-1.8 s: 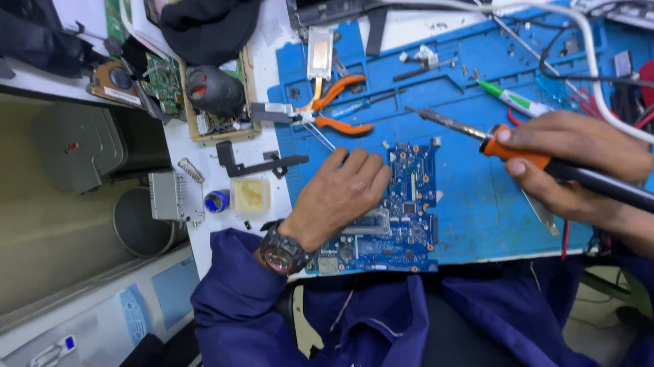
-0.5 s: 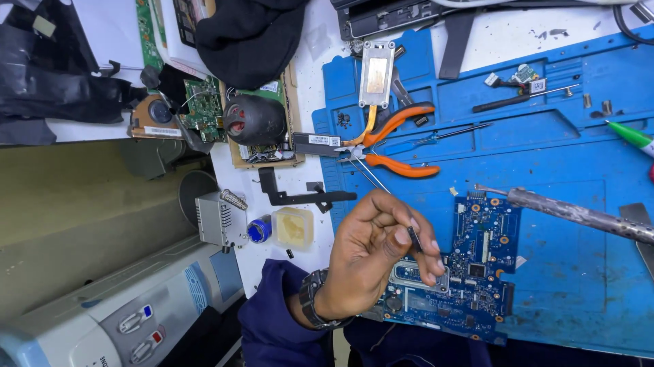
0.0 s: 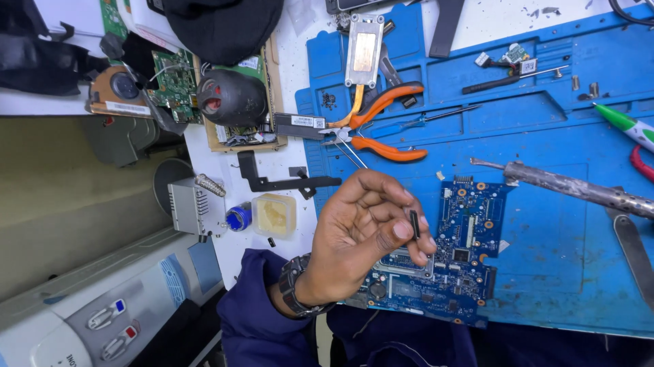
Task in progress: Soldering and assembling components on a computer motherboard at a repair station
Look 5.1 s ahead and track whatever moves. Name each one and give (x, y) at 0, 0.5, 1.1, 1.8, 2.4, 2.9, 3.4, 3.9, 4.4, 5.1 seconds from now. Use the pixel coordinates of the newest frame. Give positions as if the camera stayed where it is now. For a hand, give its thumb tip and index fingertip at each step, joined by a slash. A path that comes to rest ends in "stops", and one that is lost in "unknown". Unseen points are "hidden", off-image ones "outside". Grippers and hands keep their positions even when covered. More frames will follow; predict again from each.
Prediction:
orange and black soldering iron: hidden outside (643, 186) (627, 194) (588, 219) (587, 226) (573, 219) (594, 212) (576, 218) outside
small black connector strip: (415, 224) (395, 209) (386, 207) (381, 204) (382, 203) (383, 207) (387, 204) (390, 206) (392, 210) (388, 205)
left hand: (406, 226)/(406, 203) (390, 216)/(393, 197) (383, 218)/(373, 197) (374, 218)/(369, 203) (373, 217)/(369, 202) (376, 221)/(372, 205) (383, 219)/(373, 202) (386, 218)/(372, 205) (388, 218)/(376, 208) (379, 213)/(368, 202)

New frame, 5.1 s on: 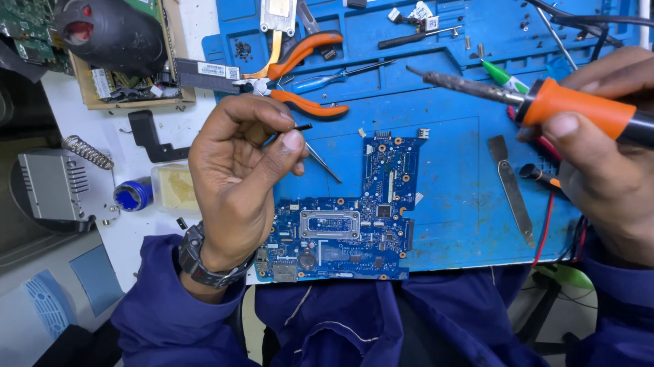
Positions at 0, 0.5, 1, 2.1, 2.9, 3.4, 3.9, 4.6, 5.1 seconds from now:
orange and black soldering iron: (567, 107) (579, 93) (568, 89) (490, 121) (525, 93) (528, 99) (487, 119) (488, 123) (467, 121)
small black connector strip: (302, 127) (300, 127) (300, 127) (299, 129) (304, 127) (286, 122) (284, 122) (288, 127) (288, 128)
left hand: (293, 137)/(280, 125) (294, 137)/(281, 125) (293, 137)/(279, 125) (295, 138)/(282, 128) (299, 137)/(285, 127) (280, 130)/(272, 121) (282, 132)/(271, 122) (284, 137)/(273, 125) (282, 139)/(272, 126)
right hand: (559, 115)/(589, 91) (552, 111)/(592, 64) (585, 98)/(593, 71) (467, 128)/(481, 115) (500, 110)/(519, 77) (497, 113)/(545, 82) (456, 117)/(466, 106) (469, 120)/(478, 99) (442, 132)/(454, 104)

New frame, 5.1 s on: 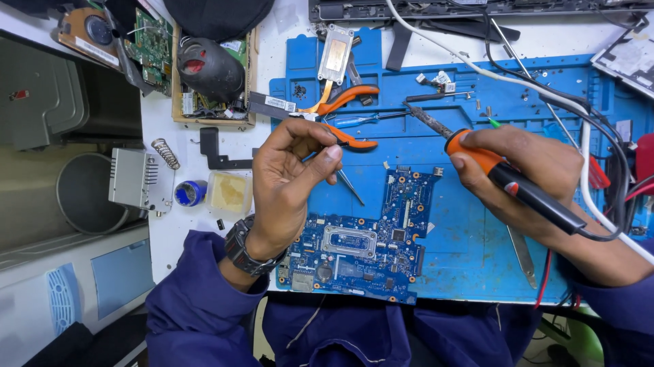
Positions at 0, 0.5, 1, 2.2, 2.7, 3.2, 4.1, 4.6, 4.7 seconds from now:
orange and black soldering iron: (474, 155) (483, 158) (468, 150) hidden hidden (536, 163) (454, 189) (467, 190) (462, 191)
small black connector strip: (340, 144) (339, 143) (341, 142) (369, 163) (368, 165) (383, 169) (424, 211) stops
left hand: (336, 151)/(329, 141) (336, 150)/(329, 140) (336, 149)/(330, 140) (360, 173)/(361, 158) (356, 170)/(354, 159) (371, 176)/(376, 164) (416, 213)/(411, 194) (422, 217)/(418, 209) (421, 216)/(417, 209)
right hand: (455, 161)/(465, 142) (469, 162)/(474, 150) (461, 156)/(457, 152) unknown

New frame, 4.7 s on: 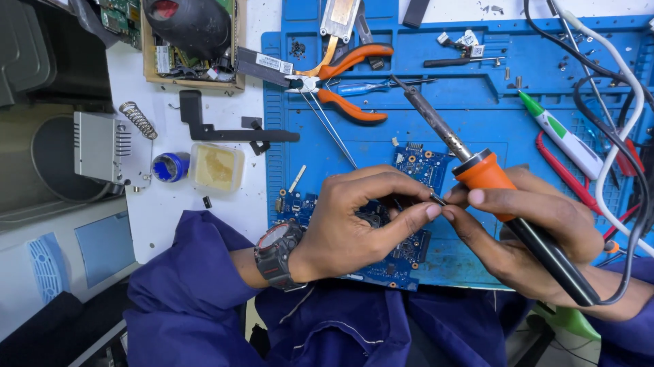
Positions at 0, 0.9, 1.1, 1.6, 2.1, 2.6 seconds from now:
orange and black soldering iron: (487, 181) (489, 185) (485, 187) (505, 173) (487, 180) (506, 173)
left hand: (437, 210)/(432, 201) (432, 214)/(411, 192) (433, 214)/(410, 181) (432, 216)/(436, 191) (429, 227)/(433, 220) (433, 218)/(430, 188)
right hand: (444, 215)/(480, 198) (436, 230)/(479, 205) (437, 226)/(477, 206) (452, 228)/(499, 191) (449, 237)/(485, 199) (462, 236)/(511, 185)

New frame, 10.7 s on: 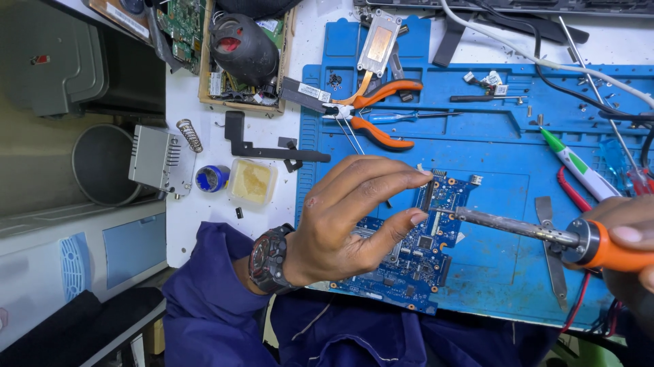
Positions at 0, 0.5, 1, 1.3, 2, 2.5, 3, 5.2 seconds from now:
orange and black soldering iron: hidden hidden (591, 183) (588, 170) (600, 153) (607, 162) (534, 186) hidden
small black connector strip: (427, 196) (435, 215) (421, 196) (428, 197) (427, 195) (425, 194) (427, 191) (408, 203)
left hand: (422, 211)/(422, 181) (424, 231)/(429, 196) (413, 216)/(415, 180) (420, 214)/(421, 178) (420, 211)/(421, 178) (419, 209)/(420, 176) (419, 206)/(421, 173) (404, 221)/(411, 180)

